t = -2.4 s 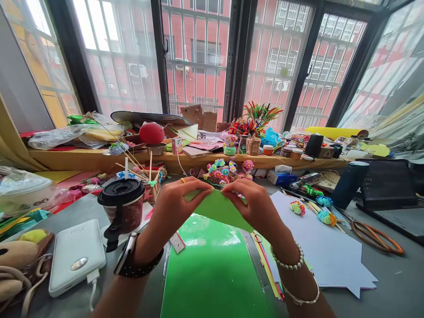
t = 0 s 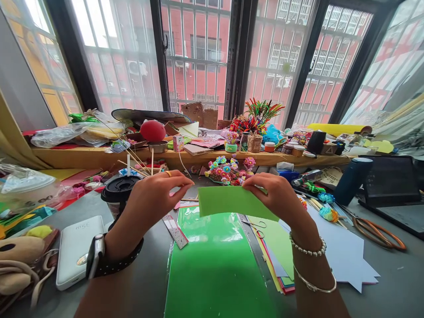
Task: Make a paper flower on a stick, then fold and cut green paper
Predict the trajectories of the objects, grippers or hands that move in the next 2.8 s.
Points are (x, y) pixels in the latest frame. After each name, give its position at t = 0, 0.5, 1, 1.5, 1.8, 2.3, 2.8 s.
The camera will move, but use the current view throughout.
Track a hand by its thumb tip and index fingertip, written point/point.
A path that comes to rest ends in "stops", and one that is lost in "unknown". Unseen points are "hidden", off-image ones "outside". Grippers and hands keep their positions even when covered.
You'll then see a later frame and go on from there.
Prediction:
light green paper sheet: (235, 201) (227, 206) (215, 188) (218, 183) (216, 196) (215, 186) (215, 181)
left hand: (188, 184)/(190, 186) (219, 195)/(220, 195) (199, 178)/(199, 180) (203, 181)/(203, 181) (207, 193)/(207, 193) (212, 196)/(211, 196) (215, 199)/(215, 199)
right hand: (247, 186)/(243, 189) (236, 192)/(233, 194) (260, 172)/(257, 174) (228, 190)/(229, 197) (227, 199)/(233, 203) (224, 195)/(228, 199) (222, 193)/(225, 197)

